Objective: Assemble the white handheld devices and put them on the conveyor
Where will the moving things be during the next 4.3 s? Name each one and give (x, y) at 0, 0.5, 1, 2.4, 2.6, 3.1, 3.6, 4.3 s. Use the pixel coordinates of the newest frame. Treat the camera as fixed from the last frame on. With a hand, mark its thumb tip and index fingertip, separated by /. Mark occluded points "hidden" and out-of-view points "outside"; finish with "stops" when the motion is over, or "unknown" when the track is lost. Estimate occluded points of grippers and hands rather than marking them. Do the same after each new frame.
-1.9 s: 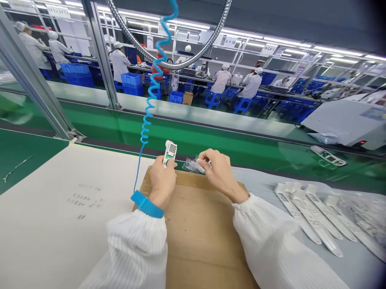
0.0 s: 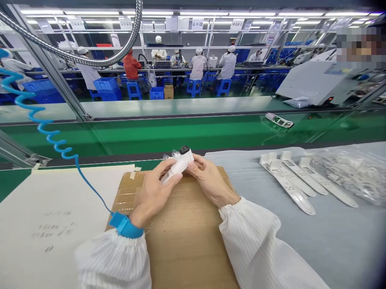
white device body with green circuit board: (177, 165) (201, 178) (172, 173) (176, 178) (173, 180) (137, 134) (11, 146) (11, 146)
white cover with screen window: (178, 169) (200, 183) (174, 176) (173, 183) (171, 184) (137, 134) (12, 146) (12, 146)
left hand: (180, 173)/(179, 161) (199, 190)/(187, 186) (188, 174)/(183, 160) (181, 165)/(183, 184) (177, 166)/(183, 179) (137, 142)/(137, 140) unknown
right hand: (187, 162)/(183, 154) (212, 148)/(202, 163) (184, 161)/(180, 166) (186, 164)/(182, 159) (184, 163)/(181, 157) (190, 161)/(188, 158) (187, 168)/(190, 157) (187, 172)/(190, 157)

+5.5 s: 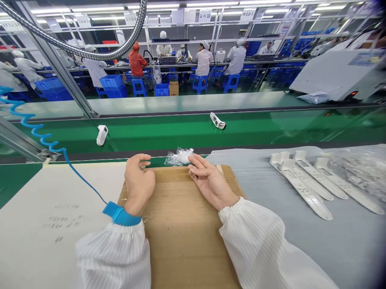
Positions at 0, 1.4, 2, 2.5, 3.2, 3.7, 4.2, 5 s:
white device body with green circuit board: (218, 121) (190, 130) (163, 162) (147, 158) (161, 161) (159, 161) (171, 153) (204, 180)
white cover with screen window: (303, 188) (303, 188) (303, 188) (303, 188) (262, 170) (176, 173) (185, 166) (203, 185)
left hand: (150, 172)/(149, 158) (162, 158)/(160, 152) (168, 165)/(173, 166) (156, 159)/(160, 164) (182, 168)/(178, 165) (182, 174)/(175, 161) (167, 156)/(174, 155) (206, 188)/(198, 180)
right hand: (193, 169)/(195, 155) (206, 116)/(203, 115) (186, 161)/(185, 166) (208, 151)/(202, 151) (262, 145)/(263, 149) (188, 164)/(183, 157) (196, 160)/(192, 154) (216, 151)/(208, 163)

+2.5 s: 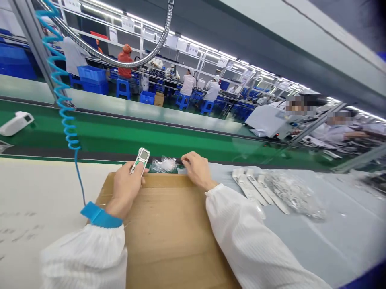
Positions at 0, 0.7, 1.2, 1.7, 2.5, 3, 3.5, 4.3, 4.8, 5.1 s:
white device body with green circuit board: (140, 161) (159, 164) (155, 164) (168, 159) (191, 184) (182, 172) (188, 172) (186, 172) (139, 146) (119, 135)
white cover with screen window: (247, 191) (228, 180) (165, 177) (175, 171) (188, 188) (178, 175) (186, 174) (184, 171) (138, 146) (118, 135)
left hand: (144, 164)/(146, 169) (171, 174)/(165, 171) (169, 179)/(161, 167) (157, 162)/(161, 162) (187, 193)/(179, 186) (176, 178)/(174, 166) (170, 177)/(169, 177) (170, 170)/(167, 174) unknown
right hand: (189, 161)/(183, 161) (229, 161)/(229, 164) (174, 170)/(170, 164) (181, 168)/(178, 162) (196, 162)/(190, 171) (177, 167)/(171, 170) (194, 162)/(186, 162) (183, 165)/(177, 162) (180, 166)/(176, 163) (178, 170)/(177, 165)

